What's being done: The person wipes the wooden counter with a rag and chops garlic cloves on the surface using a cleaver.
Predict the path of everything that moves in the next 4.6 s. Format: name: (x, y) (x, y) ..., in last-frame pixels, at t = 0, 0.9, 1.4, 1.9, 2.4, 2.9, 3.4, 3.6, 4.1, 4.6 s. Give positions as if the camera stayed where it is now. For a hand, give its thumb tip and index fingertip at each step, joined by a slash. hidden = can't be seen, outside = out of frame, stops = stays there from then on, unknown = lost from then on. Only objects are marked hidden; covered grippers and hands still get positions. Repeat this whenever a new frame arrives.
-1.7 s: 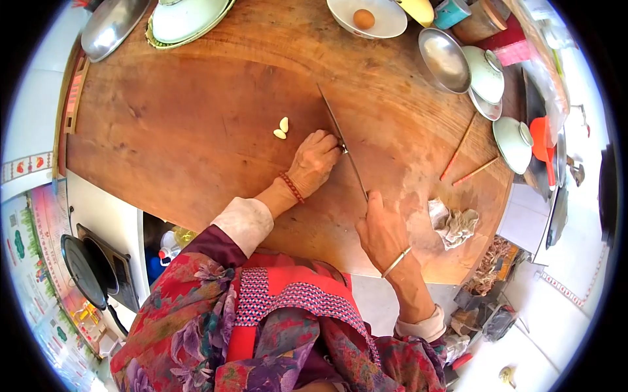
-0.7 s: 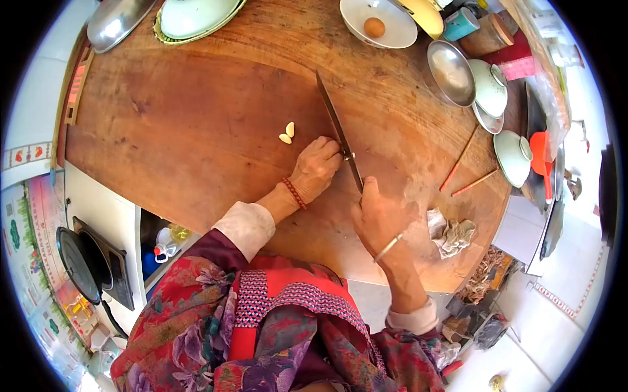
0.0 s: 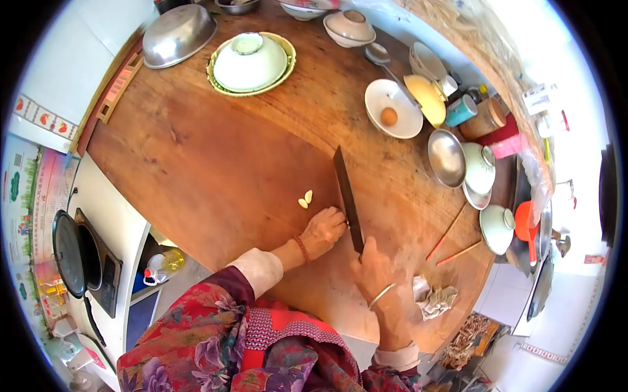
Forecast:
pair of peeled garlic cloves: (306, 200) (306, 200) (309, 194) (329, 208) (346, 220) (346, 219) (343, 221) stops
left hand: (340, 231)/(340, 230) (340, 232)/(342, 229) (311, 216)/(313, 212) (334, 223)/(338, 217) (334, 231)/(343, 226) (336, 231)/(341, 229) (337, 231)/(338, 229) stops
right hand: (354, 257)/(365, 248) (348, 249)/(358, 240) (357, 247)/(364, 241) (367, 256)/(373, 245) (355, 256)/(364, 250) (354, 258)/(363, 251) (348, 260)/(356, 251) (347, 254)/(357, 246) (347, 261)/(357, 249) (342, 253)/(350, 245)

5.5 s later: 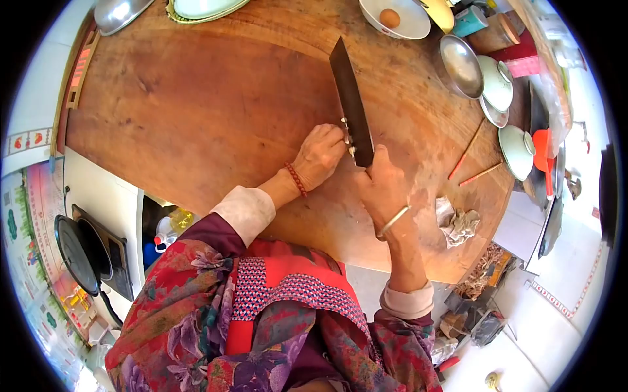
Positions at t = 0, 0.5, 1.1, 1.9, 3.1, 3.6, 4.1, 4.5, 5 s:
cleaver with wooden handle: (351, 103) (343, 105) (354, 103) (356, 104) (350, 113) (346, 117) (347, 117) (352, 110) (354, 104)
left hand: (342, 150)/(342, 149) (327, 150)/(329, 149) (316, 151)/(320, 143) (325, 148)/(329, 143) (311, 147)/(314, 138) stops
right hand: (361, 171)/(371, 160) (349, 173)/(359, 165) (375, 168)/(384, 155) (382, 168)/(388, 155) (365, 181)/(375, 171) (353, 189)/(362, 175) (364, 185)/(370, 169) (374, 179)/(381, 164) (379, 170)/(386, 155)

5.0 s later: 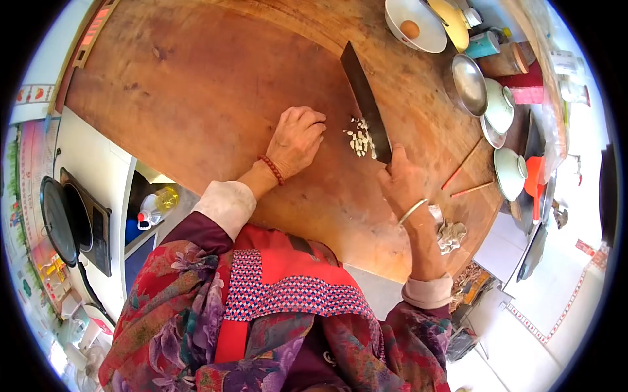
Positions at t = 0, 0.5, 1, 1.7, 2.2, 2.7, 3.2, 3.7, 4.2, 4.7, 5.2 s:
cleaver with wooden handle: (367, 102) (370, 95) (375, 113) (366, 105) (360, 105) (368, 108) (375, 100) (378, 104) (355, 142) (362, 130) (364, 117)
right hand: (382, 168)/(390, 155) (376, 159)/(385, 148) (374, 178)/(383, 174) (359, 169)/(370, 166) (347, 166)/(357, 162) (370, 175)/(382, 170) (382, 162)/(392, 154) (394, 173)/(402, 166) (391, 184)/(393, 175) (399, 161)/(399, 151) (404, 142)/(406, 139)

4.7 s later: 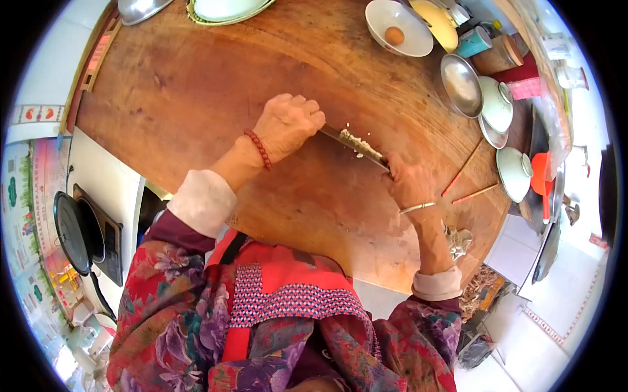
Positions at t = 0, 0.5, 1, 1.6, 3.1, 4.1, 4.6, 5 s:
cleaver with wooden handle: (347, 143) (349, 130) (337, 137) (337, 141) (349, 146) (337, 150) (341, 147) (343, 138)
left hand: (309, 122)/(306, 125) (305, 115)/(304, 118) (300, 112)/(299, 114) (302, 117)/(298, 120) (311, 120)/(308, 125) (304, 119)/(301, 121) (307, 118)/(304, 121) (303, 113)/(302, 116)
right hand: (389, 171)/(389, 161) (393, 151)/(395, 148) (380, 174)/(384, 167) (377, 179)/(380, 163) (384, 179)/(382, 166) (366, 192)/(372, 185) (375, 181)/(380, 172) (380, 171)/(384, 161)

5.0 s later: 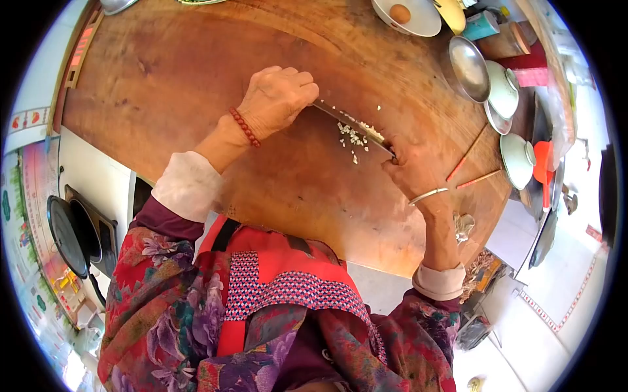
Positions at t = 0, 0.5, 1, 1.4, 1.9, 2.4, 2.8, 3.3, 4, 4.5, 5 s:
cleaver with wooden handle: (348, 122) (380, 101) (391, 137) (396, 151) (401, 107) (416, 117) (375, 121) (389, 138) (369, 114) (356, 104) (350, 95)
garlic pieces: (355, 135) (355, 135) (355, 128) (359, 139) (357, 159) (374, 140) (354, 133) stops
left hand: (304, 94)/(302, 97) (331, 127)/(355, 96) (340, 169)/(371, 151) (346, 141)/(360, 116) (354, 87)/(382, 114) (383, 148)/(379, 129) (336, 155)/(344, 129) (357, 149)/(356, 144) (311, 115)/(317, 106) (304, 111)/(308, 104) (302, 110)/(305, 103)
right hand: (387, 157)/(391, 147) (387, 174)/(390, 164) (381, 197)/(385, 191) (391, 210)/(392, 203) (403, 165)/(395, 157) (401, 173)/(405, 177) (372, 189)/(385, 183) (367, 199)/(381, 203) (368, 186)/(377, 177) (352, 174)/(364, 167) (337, 162)/(350, 153)

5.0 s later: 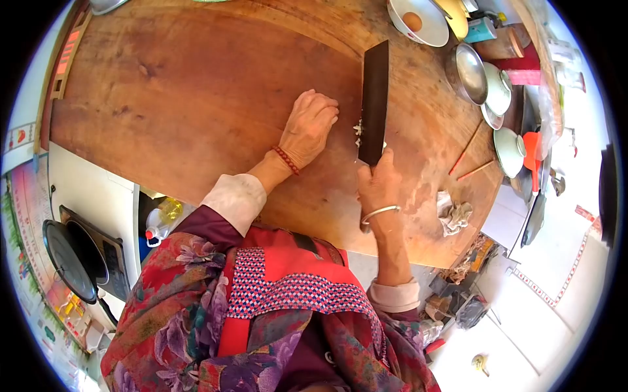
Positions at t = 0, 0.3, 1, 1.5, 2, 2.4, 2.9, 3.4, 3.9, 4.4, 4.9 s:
cleaver with wooden handle: (374, 103) (372, 102) (377, 105) (385, 105) (388, 107) (381, 110) (377, 104) (376, 109) (381, 105) (380, 100) (392, 90)
left hand: (331, 118)/(335, 112) (331, 118)/(335, 111) (332, 119)/(336, 115) (354, 131)/(360, 128) (341, 126)/(346, 121) (326, 118)/(332, 113) stops
right hand: (364, 166)/(374, 157) (364, 165)/(374, 155) (387, 170)/(398, 161) (400, 166)/(406, 149) (397, 168)/(405, 159) (385, 174)/(392, 164) (376, 168)/(386, 159) (381, 173)/(388, 164) (392, 165)/(400, 155) (401, 161)/(407, 146) (407, 150)/(412, 136)

